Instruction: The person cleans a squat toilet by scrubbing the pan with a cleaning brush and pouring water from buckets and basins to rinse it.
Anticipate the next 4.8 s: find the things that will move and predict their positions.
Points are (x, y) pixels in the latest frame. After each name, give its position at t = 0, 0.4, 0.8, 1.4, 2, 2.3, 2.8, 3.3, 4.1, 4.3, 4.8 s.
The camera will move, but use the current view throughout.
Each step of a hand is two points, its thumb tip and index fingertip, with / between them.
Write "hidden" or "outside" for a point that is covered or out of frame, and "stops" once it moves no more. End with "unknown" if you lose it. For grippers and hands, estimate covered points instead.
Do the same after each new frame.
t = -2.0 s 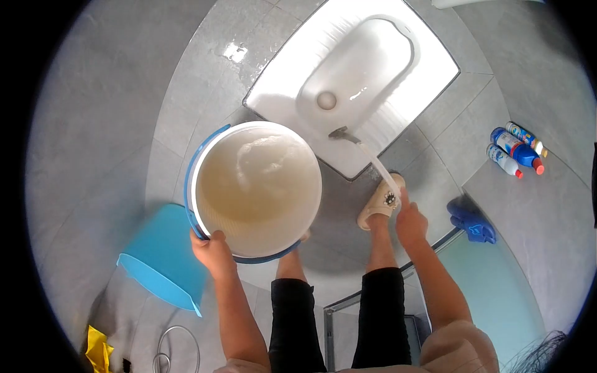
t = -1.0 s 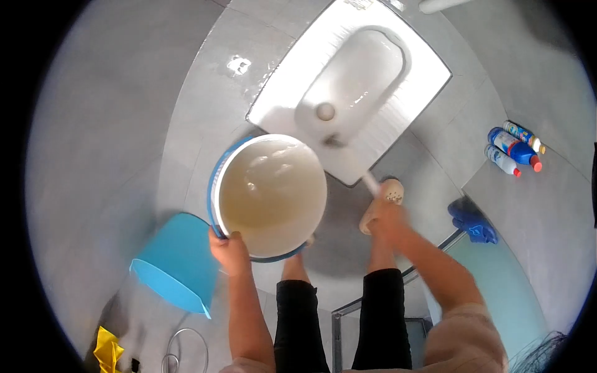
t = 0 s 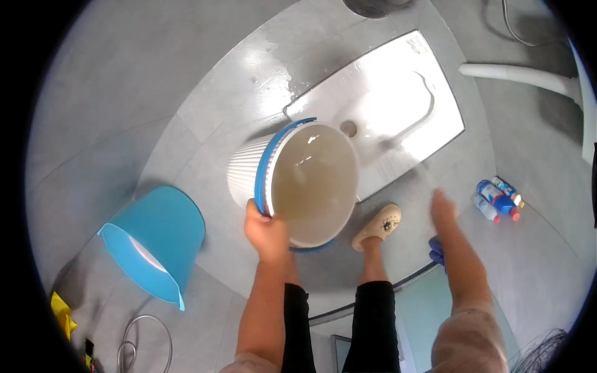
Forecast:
white ribbed bucket with blue handle: (295, 184) (302, 174) (309, 164) (303, 167) (317, 161) (316, 158) (312, 155) (313, 158) (319, 156) (313, 154) (317, 158)
white long-handled toilet brush: (418, 166) (431, 146) (423, 122) (410, 108) (396, 123) (376, 157) (354, 143) (401, 100) (427, 104) (406, 123) (381, 131)
left hand: (278, 211)/(270, 215) (284, 203)/(279, 200) (268, 194)/(262, 184) (265, 202)/(254, 187) (284, 190)/(271, 181) (284, 189)/(271, 180) (274, 185)/(265, 181) (278, 187)/(269, 182) (285, 186)/(275, 183) (279, 185)/(270, 181) (285, 190)/(274, 183)
right hand: (429, 201)/(433, 194) (430, 188)/(433, 187) (415, 159)/(417, 160) (398, 137)/(396, 146) (386, 151)/(381, 163) (375, 192)/(372, 206) (365, 170)/(365, 187) (403, 134)/(399, 148) (414, 132)/(406, 140) (401, 152)/(402, 158) (368, 180)/(371, 183)

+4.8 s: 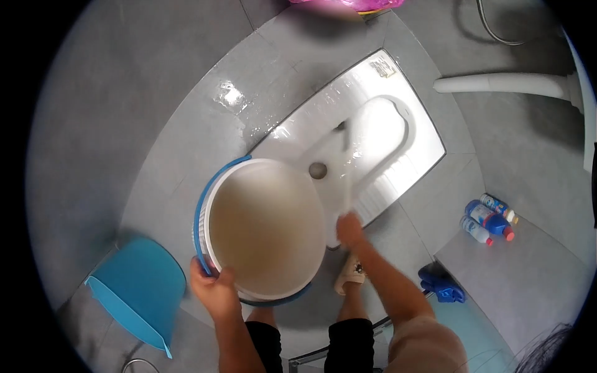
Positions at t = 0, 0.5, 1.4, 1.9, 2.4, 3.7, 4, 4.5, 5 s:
white ribbed bucket with blue handle: (260, 229) (271, 231) (240, 229) (229, 226) (240, 234) (232, 243) (231, 244) (235, 243) (247, 245)
white long-handled toilet brush: (349, 173) (360, 166) (406, 143) (412, 169) (401, 187) (349, 178) (327, 221) (327, 222) (375, 211)
left hand: (228, 268)/(216, 261) (252, 263)/(236, 267) (224, 263)/(209, 268) (220, 262)/(206, 265) (267, 271)/(255, 269) (198, 281)/(186, 269) (196, 282)/(186, 270) (198, 282)/(187, 271) (234, 279)/(225, 280)
right hand: (338, 228)/(342, 230) (364, 207)/(369, 204) (426, 185)/(426, 163) (430, 206)/(431, 184) (414, 240)/(417, 218) (343, 220)/(346, 217) (342, 256)/(344, 253) (363, 267)/(362, 258) (403, 248)/(405, 246)

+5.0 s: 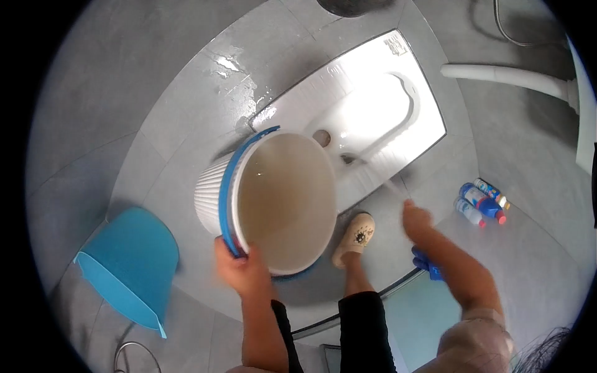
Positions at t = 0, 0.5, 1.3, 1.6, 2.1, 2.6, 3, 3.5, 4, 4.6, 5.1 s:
white ribbed bucket with blue handle: (268, 201) (274, 190) (245, 207) (231, 212) (203, 214) (199, 207) (208, 205) (219, 203) (250, 187) (271, 185) (275, 180)
white long-handled toilet brush: (382, 179) (396, 181) (392, 170) (406, 145) (395, 108) (416, 138) (415, 144) (346, 156) (329, 173) (335, 169) (333, 151)
left hand: (251, 240)/(241, 242) (306, 229)/(292, 227) (207, 246)/(198, 247) (199, 258)/(190, 256) (191, 263)/(181, 258) (197, 258)/(184, 253) (199, 255)/(188, 250) (220, 250)/(209, 245) (226, 233)/(212, 226) (241, 225)/(226, 216) (257, 218)/(241, 209)
right hand: (409, 217)/(410, 215) (415, 213)/(416, 214) (426, 199)/(429, 188) (429, 182)/(431, 165) (416, 143)/(412, 125) (433, 157)/(424, 137) (423, 175)/(421, 155) (353, 197)/(358, 184) (330, 185)/(333, 190) (334, 196)/(337, 201) (333, 176)/(335, 175)

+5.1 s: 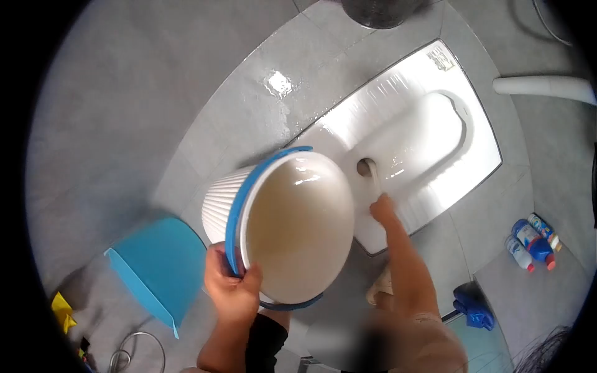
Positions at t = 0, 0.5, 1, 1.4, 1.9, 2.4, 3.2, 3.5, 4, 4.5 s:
white ribbed bucket with blue handle: (280, 226) (287, 221) (288, 203) (290, 196) (298, 198) (311, 198) (237, 249) (208, 238) (197, 223) (209, 236)
white long-handled toilet brush: (376, 183) (383, 203) (378, 188) (375, 193) (377, 199) (372, 201) (359, 230) (357, 231) (397, 230) (404, 224)
left hand: (255, 263)/(238, 253) (302, 259)/(288, 246) (335, 230)/(324, 222) (352, 214)/(341, 208) (364, 220)/(354, 212) (376, 227)/(366, 216) (220, 292)/(217, 287) (179, 278)/(183, 281) (177, 264)/(181, 270) (190, 283)/(195, 288)
right hand: (373, 211)/(376, 209) (383, 235)/(383, 235) (373, 217)/(376, 218) (370, 215)/(374, 219) (370, 224)/(373, 227) (366, 245)/(368, 248) (381, 281)/(380, 276) (377, 288)/(381, 282) (412, 274)/(418, 263) (440, 260)/(443, 253)

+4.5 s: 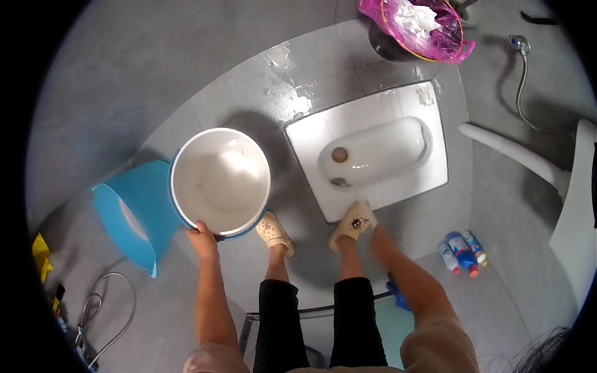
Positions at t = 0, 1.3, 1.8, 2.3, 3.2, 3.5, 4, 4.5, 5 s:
white ribbed bucket with blue handle: (220, 183) (224, 198) stops
white long-handled toilet brush: (361, 203) (361, 151) (426, 133) (437, 167) (474, 164) (477, 179) (467, 177) (474, 134) (479, 132)
left hand: (197, 220)/(198, 225) (215, 237)/(217, 236) (215, 237)/(219, 233) stops
right hand: (382, 235)/(384, 231) (370, 184)/(370, 197) (419, 166)/(412, 180) (434, 197)/(430, 215) (462, 190)/(460, 200) (466, 206)/(467, 210) (463, 208)/(464, 212) (460, 178)/(463, 181) (479, 171)/(485, 169)

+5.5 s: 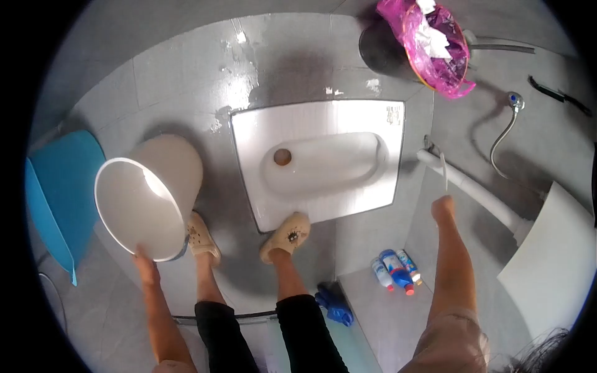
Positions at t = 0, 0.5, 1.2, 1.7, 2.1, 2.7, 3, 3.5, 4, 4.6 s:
white long-handled toilet brush: (444, 170) (450, 164) (423, 182) (414, 192) (405, 177) (400, 216) (403, 215) (437, 174) (438, 171) (437, 125)
right hand: (439, 201)/(443, 199) (448, 198)/(450, 199) (404, 220)/(407, 222) (379, 235)/(383, 233) (378, 221)/(381, 227) (391, 240)/(386, 249) (393, 246)/(389, 253) (420, 208)/(433, 194) (423, 203)/(438, 188) (421, 162)/(431, 152)

